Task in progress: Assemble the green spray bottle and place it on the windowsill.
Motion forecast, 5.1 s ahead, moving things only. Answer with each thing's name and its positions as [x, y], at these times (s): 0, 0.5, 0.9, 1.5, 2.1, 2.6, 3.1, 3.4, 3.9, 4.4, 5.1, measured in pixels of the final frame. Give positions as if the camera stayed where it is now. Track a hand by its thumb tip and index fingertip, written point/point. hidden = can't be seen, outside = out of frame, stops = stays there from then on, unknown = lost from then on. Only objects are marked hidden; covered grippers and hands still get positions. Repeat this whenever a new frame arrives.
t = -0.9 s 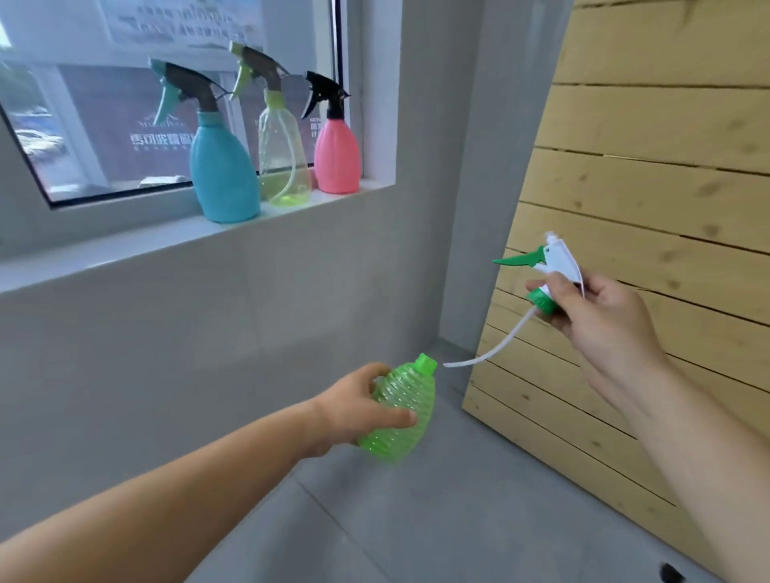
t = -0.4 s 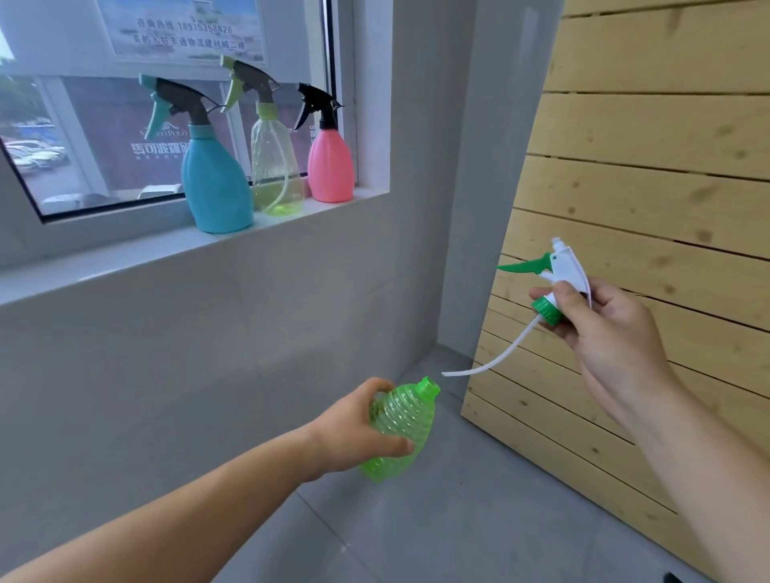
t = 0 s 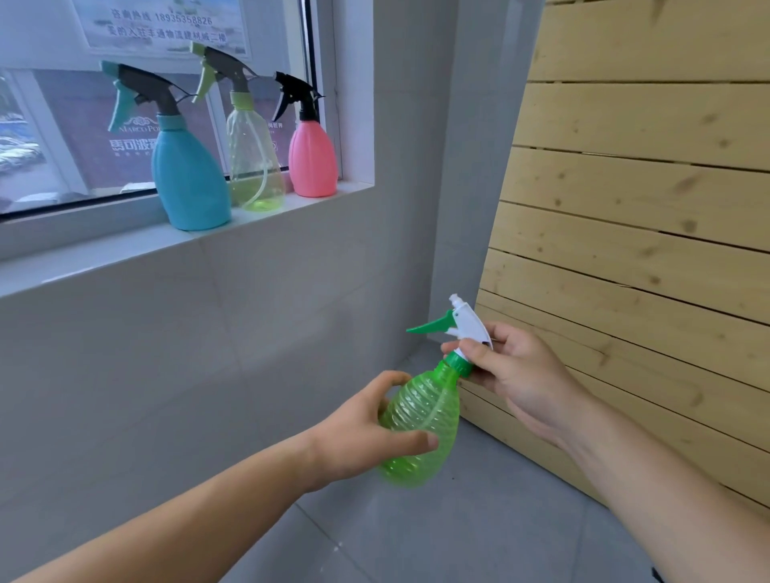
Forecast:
green ribbed bottle: [423, 423] [424, 430] [424, 431] [421, 433] [423, 436] [424, 424] [417, 414] [407, 383] [194, 257] [49, 207] [65, 200]
white and green spray head: [467, 327] [464, 326] [461, 326] [459, 332] [461, 335] [446, 315] [440, 304] [414, 274] [159, 119] outside [7, 92]
left hand: [435, 445]/[421, 391] [436, 432]/[432, 396] [441, 429]/[434, 393] [437, 431]/[429, 396] [441, 437]/[431, 400] [442, 418]/[439, 393] [440, 419]/[429, 389] [429, 377]/[413, 356] [183, 260]/[190, 236] [39, 217]/[56, 200] [53, 200]/[25, 175]
right hand: [463, 342]/[454, 334] [452, 362]/[445, 332] [442, 354]/[437, 337] [436, 356]/[434, 345] [441, 361]/[437, 353] [447, 344]/[421, 340] [434, 337]/[416, 343] [434, 324]/[416, 316] [191, 259]/[208, 203] [42, 211]/[64, 176] [62, 202]/[100, 156]

